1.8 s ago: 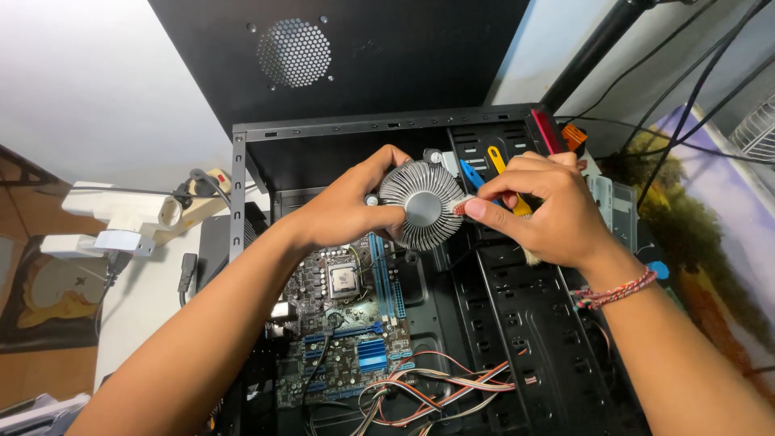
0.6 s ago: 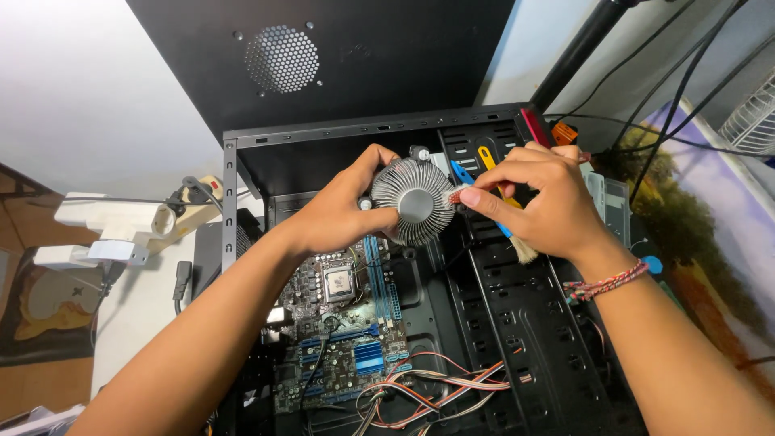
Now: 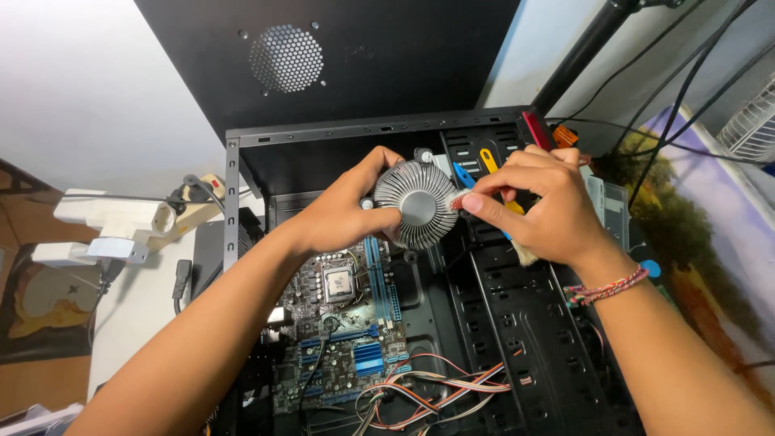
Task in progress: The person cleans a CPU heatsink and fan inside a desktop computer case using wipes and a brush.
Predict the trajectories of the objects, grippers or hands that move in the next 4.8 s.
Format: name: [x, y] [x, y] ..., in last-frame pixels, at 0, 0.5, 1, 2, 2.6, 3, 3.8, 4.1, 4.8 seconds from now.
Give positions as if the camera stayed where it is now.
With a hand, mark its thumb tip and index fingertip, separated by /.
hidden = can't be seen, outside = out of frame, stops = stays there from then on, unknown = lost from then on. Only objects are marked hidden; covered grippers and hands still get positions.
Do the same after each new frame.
round finned CPU heatsink with fan: [417, 206] [417, 203] [420, 212] [421, 217] [421, 217] [424, 225] [423, 229] stops
red toothbrush: [460, 202] [465, 192] [462, 198] [459, 205] [464, 201] [462, 213] [461, 211] [460, 222] [460, 218]
left hand: [399, 215]/[403, 179] [398, 214]/[404, 178] [404, 222]/[408, 184] [403, 231]/[411, 185] [405, 232]/[413, 185] [405, 239]/[412, 194] [405, 240]/[414, 197] [404, 245]/[415, 198] [403, 243]/[419, 205]
right hand: [464, 207]/[477, 202] [472, 198]/[485, 191] [467, 203]/[483, 198] [463, 209]/[484, 204] [470, 205]/[488, 201] [466, 219]/[483, 211] [464, 216]/[490, 209] [461, 226]/[488, 211] [459, 222]/[488, 211]

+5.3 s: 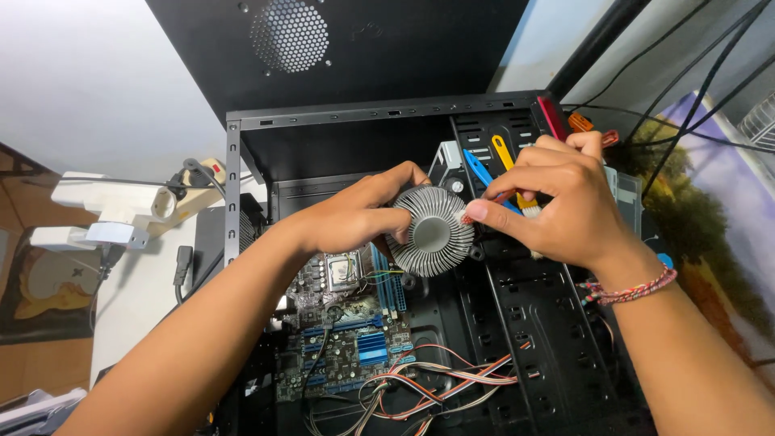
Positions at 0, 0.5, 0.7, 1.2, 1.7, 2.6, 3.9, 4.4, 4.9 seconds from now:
red toothbrush: [470, 216] [463, 226] [468, 224] [467, 226] [468, 212] [464, 224] [455, 224] stops
right hand: [469, 219]/[494, 208] [463, 232]/[490, 219] [467, 228]/[493, 214] [467, 233]/[492, 217] [470, 213]/[487, 208] [470, 230]/[487, 218] stops

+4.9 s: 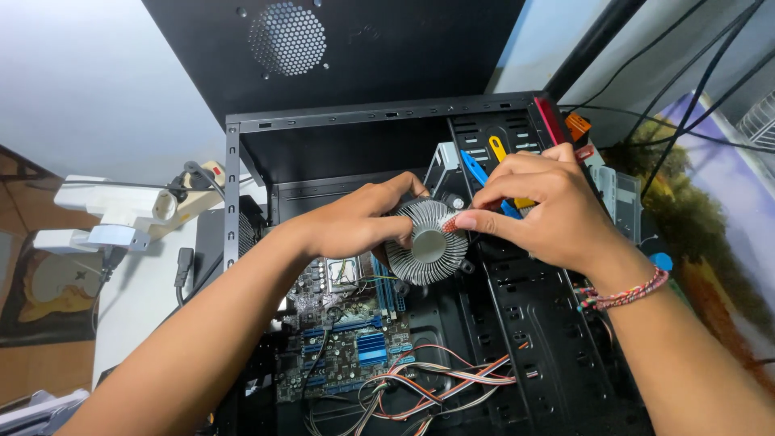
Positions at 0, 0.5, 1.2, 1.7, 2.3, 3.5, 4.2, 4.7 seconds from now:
round finned CPU heatsink with fan: [427, 242] [428, 239] [427, 255] [422, 264] [417, 231] [345, 263] stops
red toothbrush: [453, 223] [471, 202] [463, 249] [468, 254] [476, 224] [457, 231] [390, 256] [389, 252]
left hand: [408, 229]/[425, 201] [406, 228]/[423, 200] [409, 249]/[431, 212] [410, 259]/[436, 197] [412, 201]/[418, 170] [301, 243]/[335, 234] [306, 250]/[332, 229] [303, 255]/[319, 234]
right hand: [462, 229]/[479, 213] [480, 205]/[504, 196] [439, 227]/[439, 201] [443, 248]/[428, 218] [451, 216]/[448, 204] [409, 233]/[392, 213] [406, 245]/[417, 244] [402, 243]/[414, 240]

